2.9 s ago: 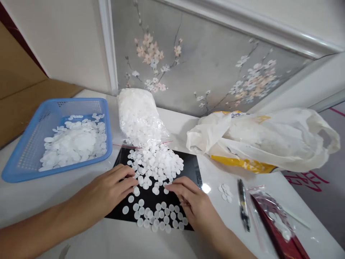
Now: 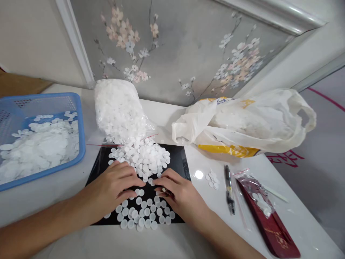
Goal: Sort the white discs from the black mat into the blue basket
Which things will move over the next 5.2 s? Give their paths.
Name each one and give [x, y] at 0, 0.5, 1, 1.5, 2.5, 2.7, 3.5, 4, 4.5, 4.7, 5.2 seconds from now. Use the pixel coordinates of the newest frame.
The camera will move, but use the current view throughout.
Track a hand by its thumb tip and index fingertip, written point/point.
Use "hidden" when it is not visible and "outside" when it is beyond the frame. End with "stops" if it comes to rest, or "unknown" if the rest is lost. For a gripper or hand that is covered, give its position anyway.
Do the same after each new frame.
small red-handled metal snips: [165, 192] [168, 195] [166, 196] [151, 195] [150, 195] [150, 182] [145, 187] [153, 188] [165, 192] [164, 188] [195, 185]
left hand: [136, 186]/[143, 188] [132, 188]/[128, 198] [115, 180]/[116, 190] [114, 192]/[112, 202] [108, 199]/[115, 202] [105, 196]/[112, 201] [99, 195]/[108, 196] [118, 187]/[116, 191] [123, 185]/[119, 191] [122, 184]/[121, 191] [158, 188]/[153, 191]
right hand: [163, 189]/[153, 188] [162, 195]/[160, 201] [160, 195]/[153, 201] [142, 197]/[141, 204] [141, 200]/[141, 205] [142, 183]/[137, 188] [137, 185]/[132, 189] [140, 193]/[141, 199] [156, 189]/[155, 197] [155, 185]/[154, 193] [185, 178]/[173, 178]

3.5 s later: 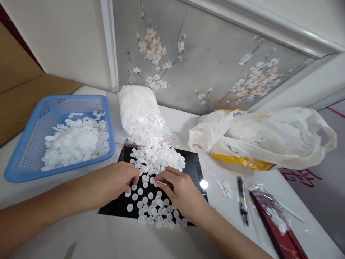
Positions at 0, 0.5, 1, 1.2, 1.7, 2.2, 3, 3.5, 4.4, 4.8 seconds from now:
small red-handled metal snips: [166, 184] [173, 186] [184, 191] [183, 188] [218, 187] [224, 187] [216, 189] [217, 189] [217, 191] [219, 194]
small white plastic disc: hidden hidden hidden hidden [187, 191] [202, 173] [206, 181] [205, 182] [207, 184] [207, 185]
left hand: [125, 186]/[133, 188] [142, 181]/[141, 184] [145, 180]/[143, 185] [145, 179]/[144, 185] [185, 185]/[180, 187] [208, 171]/[202, 165] [211, 179]/[209, 172] [208, 181]/[208, 173] [210, 183]/[209, 173] [211, 184]/[211, 173]
right hand: [158, 182]/[154, 184] [161, 189]/[163, 195] [175, 188]/[174, 195] [174, 184]/[173, 190] [209, 179]/[195, 179] [224, 185]/[212, 167] [217, 189]/[207, 174] [219, 190]/[205, 174] [219, 192]/[207, 176] [217, 193]/[206, 178]

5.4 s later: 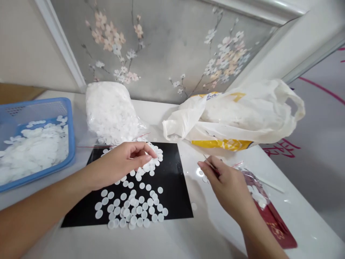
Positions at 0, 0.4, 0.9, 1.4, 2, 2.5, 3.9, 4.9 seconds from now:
small red-handled metal snips: [212, 167] [212, 168] [200, 173] [177, 181] [175, 182] [175, 182] [207, 172] [153, 182]
left hand: [153, 157]/[155, 160] [137, 187]/[139, 187] [167, 178]/[165, 181] [168, 174]/[165, 173] [172, 178]/[168, 180] [173, 178]/[169, 181] [144, 193]/[139, 204] [113, 187]/[117, 184]
right hand: [199, 162]/[199, 167] [199, 162]/[198, 164] [187, 167]/[183, 163] [183, 183]/[172, 163] [179, 185]/[168, 168] [180, 186]/[168, 169] [192, 166]/[192, 168] [145, 182]/[139, 183]

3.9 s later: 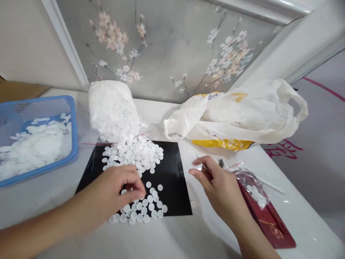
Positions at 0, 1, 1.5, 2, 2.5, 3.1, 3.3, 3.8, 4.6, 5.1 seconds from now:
small red-handled metal snips: [206, 170] [153, 179] [159, 191] [142, 183] [148, 192] [167, 197] [164, 180] [159, 181] [147, 218] [160, 185]
left hand: [144, 188]/[139, 200] [114, 182]/[118, 180] [95, 186]/[99, 193] [90, 178]/[103, 177] [99, 199]/[105, 206] [112, 224]/[127, 192] [121, 205]/[131, 174] [116, 230]/[133, 189] [107, 238]/[126, 197] unknown
right hand: [192, 163]/[192, 166] [145, 178]/[140, 180] [162, 186]/[151, 197] [151, 181]/[128, 172] [156, 190]/[135, 190] [171, 187]/[146, 181] [168, 176]/[147, 169] [160, 173]/[146, 168] [147, 200]/[133, 188] [155, 183]/[147, 181]

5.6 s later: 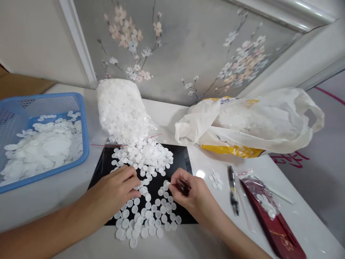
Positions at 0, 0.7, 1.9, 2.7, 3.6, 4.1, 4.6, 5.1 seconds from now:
small red-handled metal snips: [183, 186] [172, 194] [162, 210] [194, 191] [198, 173] [183, 183] [183, 185] [205, 170]
small white plastic disc: hidden hidden hidden [147, 191] [172, 178] [174, 178] [174, 180] hidden
left hand: [140, 185]/[138, 192] [127, 183]/[131, 184] [126, 209]/[120, 223] [151, 182]/[147, 188] [179, 174]/[175, 177] [181, 176]/[180, 181] [182, 179]/[180, 186] [153, 203]/[149, 214]
right hand: [171, 185]/[176, 188] [167, 193]/[164, 195] [162, 203]/[154, 212] [176, 185]/[169, 180] [194, 174]/[183, 169] [187, 185]/[174, 169] [188, 188]/[174, 171] [197, 166]/[192, 161]

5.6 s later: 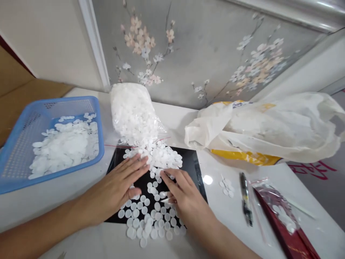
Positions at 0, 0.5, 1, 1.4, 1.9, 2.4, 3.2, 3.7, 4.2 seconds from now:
small red-handled metal snips: [168, 199] [180, 205] [186, 221] [205, 172] [209, 176] [209, 176] [209, 176] [205, 174] [187, 213]
left hand: [141, 188]/[152, 167] [142, 196]/[150, 189] [146, 210]/[155, 195] [150, 226]/[164, 183] [138, 191]/[149, 189] [143, 210]/[156, 192] [126, 167]/[133, 168] [144, 180]/[142, 180] [164, 204]/[166, 214]
right hand: [178, 190]/[158, 173] [188, 196]/[164, 178] [189, 202]/[169, 190] [203, 174]/[200, 165] [178, 177]/[174, 181] [179, 173]/[173, 177] [151, 182]/[146, 183] [199, 172]/[200, 170] [171, 206]/[175, 209]

